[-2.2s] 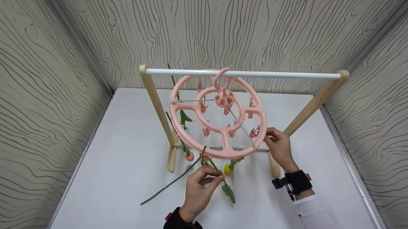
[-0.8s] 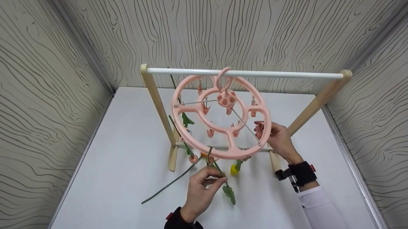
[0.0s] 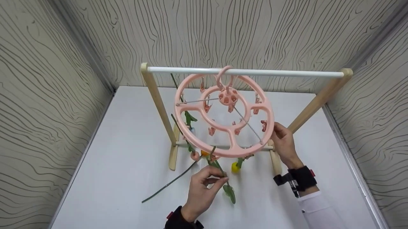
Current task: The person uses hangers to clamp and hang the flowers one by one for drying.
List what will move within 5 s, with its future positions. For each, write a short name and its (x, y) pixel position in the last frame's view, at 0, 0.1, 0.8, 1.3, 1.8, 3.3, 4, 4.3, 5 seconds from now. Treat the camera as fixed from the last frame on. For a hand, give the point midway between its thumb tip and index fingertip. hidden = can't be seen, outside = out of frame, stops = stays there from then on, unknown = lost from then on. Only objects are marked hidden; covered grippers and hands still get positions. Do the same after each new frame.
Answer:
left hand: (232, 182) (233, 182) (233, 183) (234, 186) (238, 190) (231, 181) stops
right hand: (269, 130) (269, 131) (266, 141) (265, 148) (264, 156) (244, 175) (235, 177) stops

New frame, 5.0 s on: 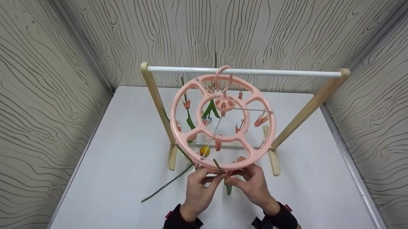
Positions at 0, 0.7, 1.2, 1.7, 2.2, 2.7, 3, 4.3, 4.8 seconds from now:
pink round clip hanger: (223, 120) (221, 119) (220, 117) (220, 117) (217, 112) stops
cream tulip with green leaves: (226, 178) (222, 177) (223, 176) (225, 173) (246, 136) stops
orange tulip with bare stem: (177, 177) (177, 177) (177, 177) (177, 177) (177, 177) (177, 177) (178, 176) (180, 177) (179, 187)
left hand: (231, 178) (227, 177) (227, 174) (228, 173) (220, 177) (201, 176) (191, 179) (186, 182) (185, 192)
right hand: (231, 176) (236, 175) (247, 178) (252, 177) (255, 178) (258, 179) (259, 181) stops

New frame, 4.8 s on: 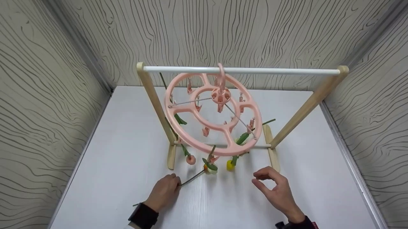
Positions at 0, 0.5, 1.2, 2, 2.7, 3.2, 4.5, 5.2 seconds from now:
orange tulip with bare stem: (178, 186) (182, 191) (198, 192) (210, 188) (216, 180) (219, 177) stops
left hand: (184, 192) (188, 197) (205, 196) (217, 194) (229, 201) (224, 184) stops
right hand: (257, 182) (252, 187) (225, 200) (227, 196) (235, 192) (232, 193) (258, 168) (265, 136)

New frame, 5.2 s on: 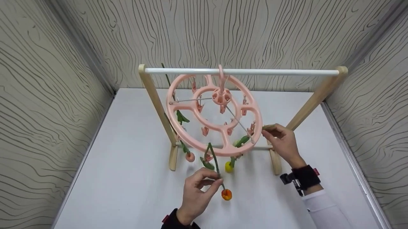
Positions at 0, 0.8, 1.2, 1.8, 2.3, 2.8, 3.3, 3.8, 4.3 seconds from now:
pink round clip hanger: (214, 111) (214, 111) (214, 112) (214, 111) (216, 111) (217, 112) (218, 112) (221, 113) (223, 116)
right hand: (266, 137) (256, 115) (252, 111) (250, 112) (254, 113) (257, 119) (260, 128) (264, 138) (261, 150)

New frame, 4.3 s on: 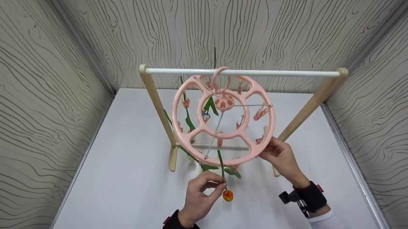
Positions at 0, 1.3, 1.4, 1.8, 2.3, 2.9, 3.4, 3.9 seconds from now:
orange tulip with bare stem: (223, 177) (229, 175) (227, 174) (229, 174) (230, 172) (229, 170) stops
left hand: (230, 188) (235, 183) (234, 182) (236, 181) (239, 180) (238, 178) (236, 180) (227, 181)
right hand: (261, 151) (247, 171) (245, 172) (242, 172) (241, 174) (241, 173) (245, 173) (248, 170)

